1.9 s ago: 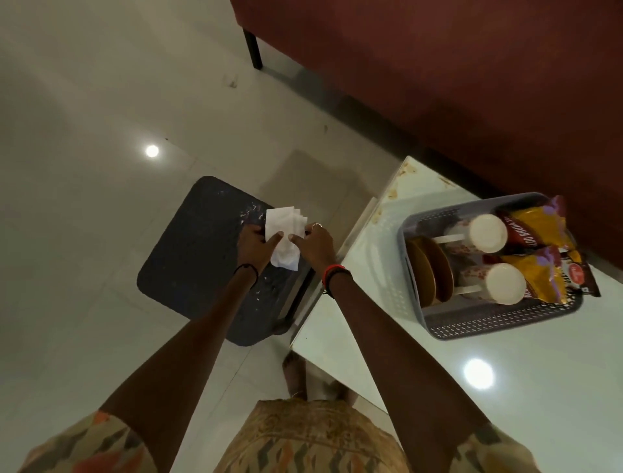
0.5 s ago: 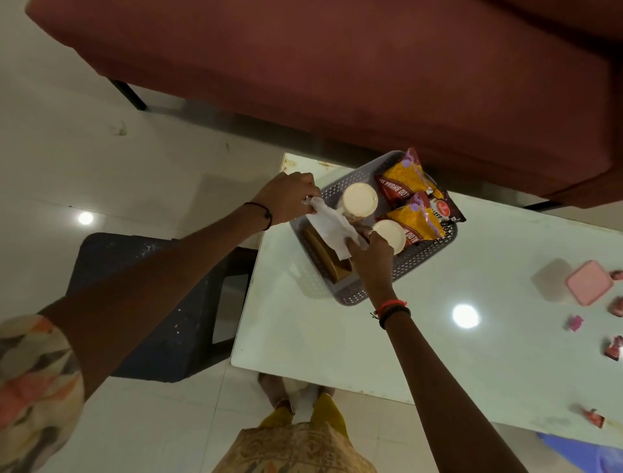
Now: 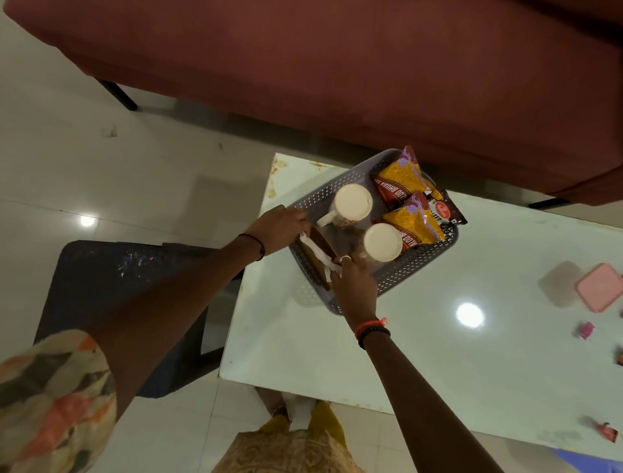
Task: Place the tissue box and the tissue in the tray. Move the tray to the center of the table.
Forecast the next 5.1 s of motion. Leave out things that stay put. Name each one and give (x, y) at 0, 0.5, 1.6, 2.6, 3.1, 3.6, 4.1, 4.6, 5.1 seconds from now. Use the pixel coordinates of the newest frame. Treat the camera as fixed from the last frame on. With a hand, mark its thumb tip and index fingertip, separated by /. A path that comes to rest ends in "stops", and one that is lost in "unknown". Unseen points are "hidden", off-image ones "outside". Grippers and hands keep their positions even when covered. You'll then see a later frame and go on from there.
white paper tissues: (319, 254) (321, 256) (323, 254) (319, 318) (375, 432) (489, 425) (489, 347) (445, 291) (439, 286)
gray perforated plastic tray: (373, 230) (373, 230) (370, 230) (399, 327) (479, 462) (582, 463) (555, 367) (499, 303) (489, 299)
left hand: (293, 228)/(307, 229) (294, 231)/(305, 230) (303, 263)/(307, 268) (289, 325)/(294, 331) (336, 425)/(341, 444) (450, 403)/(442, 405) (463, 335)/(457, 335) (427, 287)/(418, 283) (418, 279)/(413, 274)
right hand: (335, 267)/(338, 264) (338, 272)/(339, 264) (436, 180)/(435, 181) (501, 296)/(510, 303) (609, 443)/outside outside outside (588, 309)/(574, 309) (575, 305)/(563, 304)

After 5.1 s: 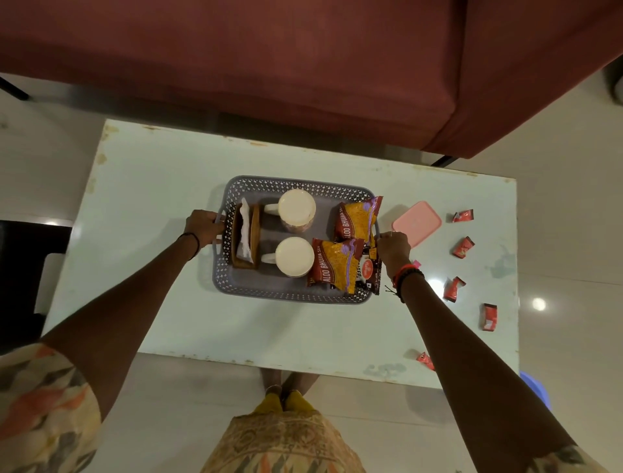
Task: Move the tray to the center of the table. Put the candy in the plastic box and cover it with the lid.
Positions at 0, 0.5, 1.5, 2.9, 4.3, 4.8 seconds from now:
pink plastic lid: (417, 223) (417, 223) (417, 223) (415, 223) (411, 186) (411, 186)
left hand: (227, 226)/(228, 223) (215, 239)/(206, 227) (419, 256)/(418, 242) (415, 249)/(401, 214) (406, 303)/(400, 273) (392, 293)/(388, 278)
right hand: (380, 240)/(378, 241) (400, 264)/(393, 261) (463, 279)/(464, 275) (421, 224)/(426, 193) (461, 204)/(443, 201) (421, 354)/(422, 330)

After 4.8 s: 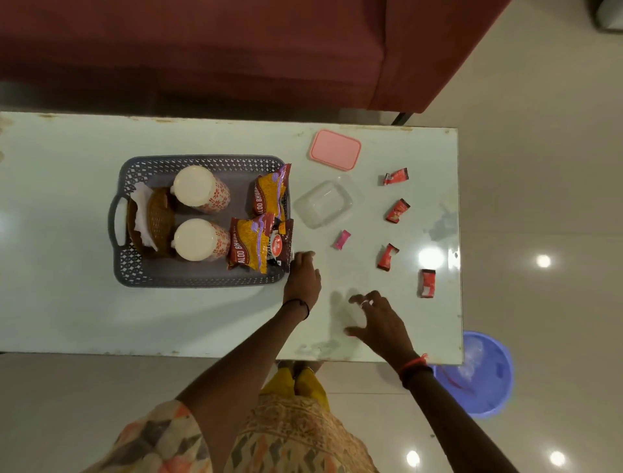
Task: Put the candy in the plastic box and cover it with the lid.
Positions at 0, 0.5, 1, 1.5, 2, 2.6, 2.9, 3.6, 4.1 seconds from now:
small pink candy: (342, 239) (344, 237) (340, 250) (331, 254) (344, 221) (339, 212) (337, 207) hidden hidden
red wrapped candy: (364, 329) (370, 324) (383, 287) (337, 196) stops
red wrapped candy: (387, 257) (387, 257) (387, 257) (387, 257) (387, 257) (381, 257) (373, 207) (315, 204) (315, 204)
red wrapped candy: (427, 284) (427, 284) (427, 284) (427, 284) (427, 284) (427, 284) (427, 284) (427, 284) (439, 268)
left hand: (317, 268)/(315, 253) (349, 244)/(333, 238) (342, 255)/(337, 254) (333, 252)/(331, 256) (345, 219)/(342, 222) (340, 203)/(332, 191) (349, 228)/(342, 219) (374, 180)/(376, 172) (396, 180)/(392, 170)
right hand: (350, 330)/(352, 304) (371, 324)/(366, 319) (389, 274)/(393, 275) (345, 190)/(347, 188) (385, 213)/(388, 215) (387, 252)/(390, 244) (368, 203)/(378, 195) (431, 264)/(442, 266) (431, 271)/(433, 270)

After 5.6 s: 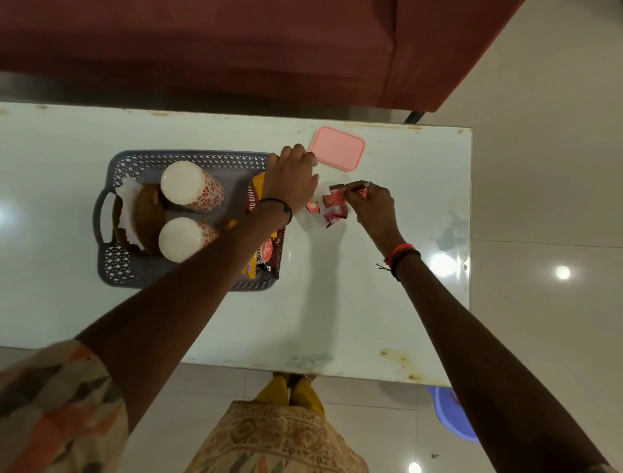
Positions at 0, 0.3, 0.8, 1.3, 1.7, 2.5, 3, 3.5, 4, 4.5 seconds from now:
pink plastic lid: (338, 148) (338, 148) (338, 148) (338, 150) (351, 130) (349, 186) (335, 198) (332, 201) stops
red wrapped candy: (361, 192) (349, 195) (338, 194) (343, 196) (343, 196) hidden hidden hidden hidden hidden
left hand: (314, 170)/(308, 159) (300, 144)/(294, 133) (317, 152)/(320, 127) (329, 166)/(338, 125) (352, 162)/(350, 111) (324, 230)/(305, 220) (307, 212)/(304, 203) (306, 212)/(303, 209) (306, 214)/(308, 207) (304, 212)/(303, 197)
right hand: (346, 192)/(342, 195) (340, 198)/(339, 194) (352, 194)/(334, 182) (378, 172)/(365, 163) (379, 154)/(370, 170) (370, 177)/(371, 174) (362, 185)/(364, 195) (367, 186)/(363, 201) (366, 197)/(362, 195) (361, 198)/(363, 195)

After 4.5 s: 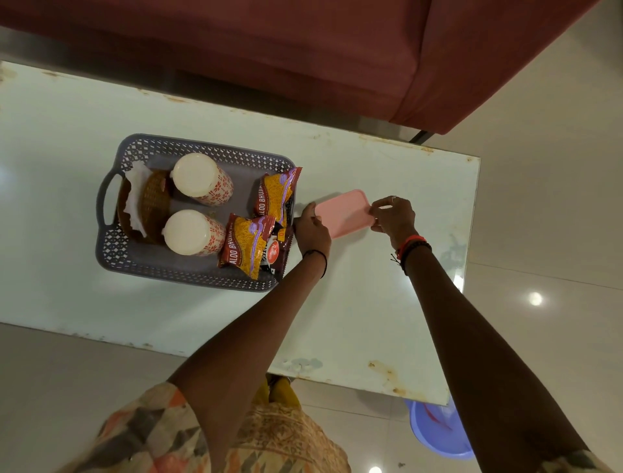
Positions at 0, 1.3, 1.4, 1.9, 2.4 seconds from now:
pink plastic lid: (344, 214) (351, 229) (353, 233) (353, 233) (316, 226)
clear plastic box: (342, 219) (349, 234) (351, 238) (351, 238) (315, 231)
left hand: (312, 219)/(313, 204) (340, 220)/(335, 215) (342, 222)/(336, 219) (330, 245)/(325, 249) (297, 307)/(300, 320)
right hand: (369, 212)/(371, 210) (365, 235)/(371, 232) (366, 244)/(371, 241) (364, 258)/(365, 248) (333, 252)/(330, 237)

